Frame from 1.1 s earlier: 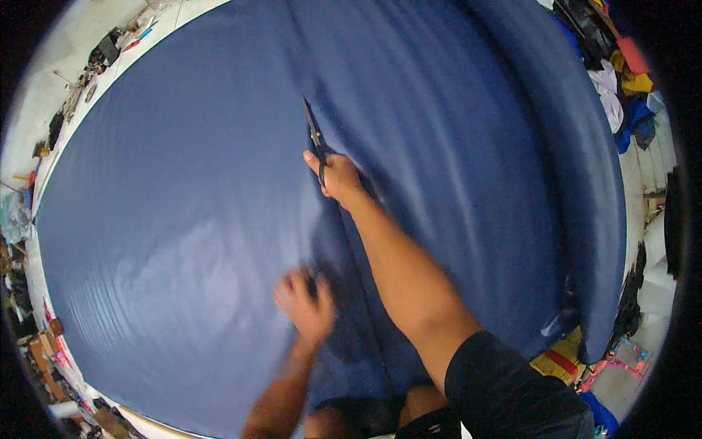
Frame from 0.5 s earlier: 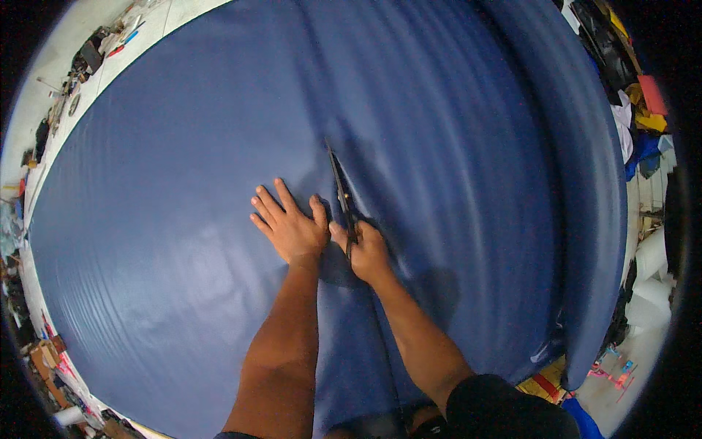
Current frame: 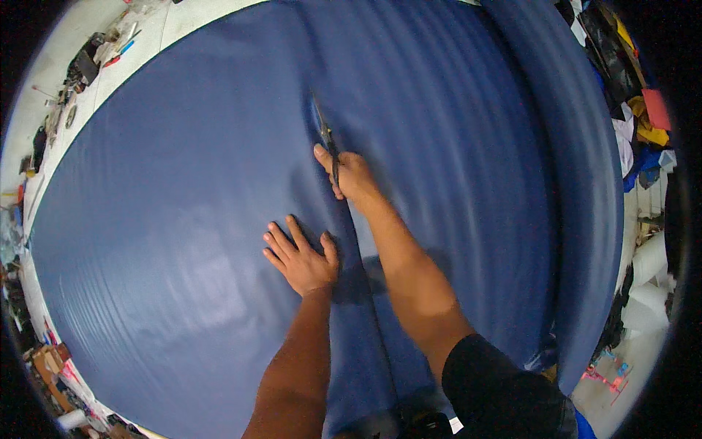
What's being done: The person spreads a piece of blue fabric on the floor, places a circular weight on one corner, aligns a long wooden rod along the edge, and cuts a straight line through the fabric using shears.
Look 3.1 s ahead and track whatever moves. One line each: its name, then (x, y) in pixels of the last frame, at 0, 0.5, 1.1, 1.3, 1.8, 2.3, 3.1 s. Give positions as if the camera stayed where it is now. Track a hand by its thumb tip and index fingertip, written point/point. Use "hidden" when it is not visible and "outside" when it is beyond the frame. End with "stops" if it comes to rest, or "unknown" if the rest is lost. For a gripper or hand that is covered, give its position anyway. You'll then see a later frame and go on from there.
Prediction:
black-handled metal shears: (328, 137) (325, 112) (303, 49) (294, 28) (330, 60) (474, 307) (491, 381)
left hand: (322, 236)/(287, 219) (326, 242)/(291, 224) (329, 247)/(294, 230) (331, 249)/(296, 233) (331, 249)/(297, 231) (333, 227)/(295, 211) (291, 434)/(283, 435)
right hand: (316, 151)/(333, 176) (318, 123)/(331, 149) (290, 52)/(304, 75) (281, 29)/(296, 48) (321, 85)/(333, 101) (453, 322)/(472, 315) (475, 394)/(484, 383)

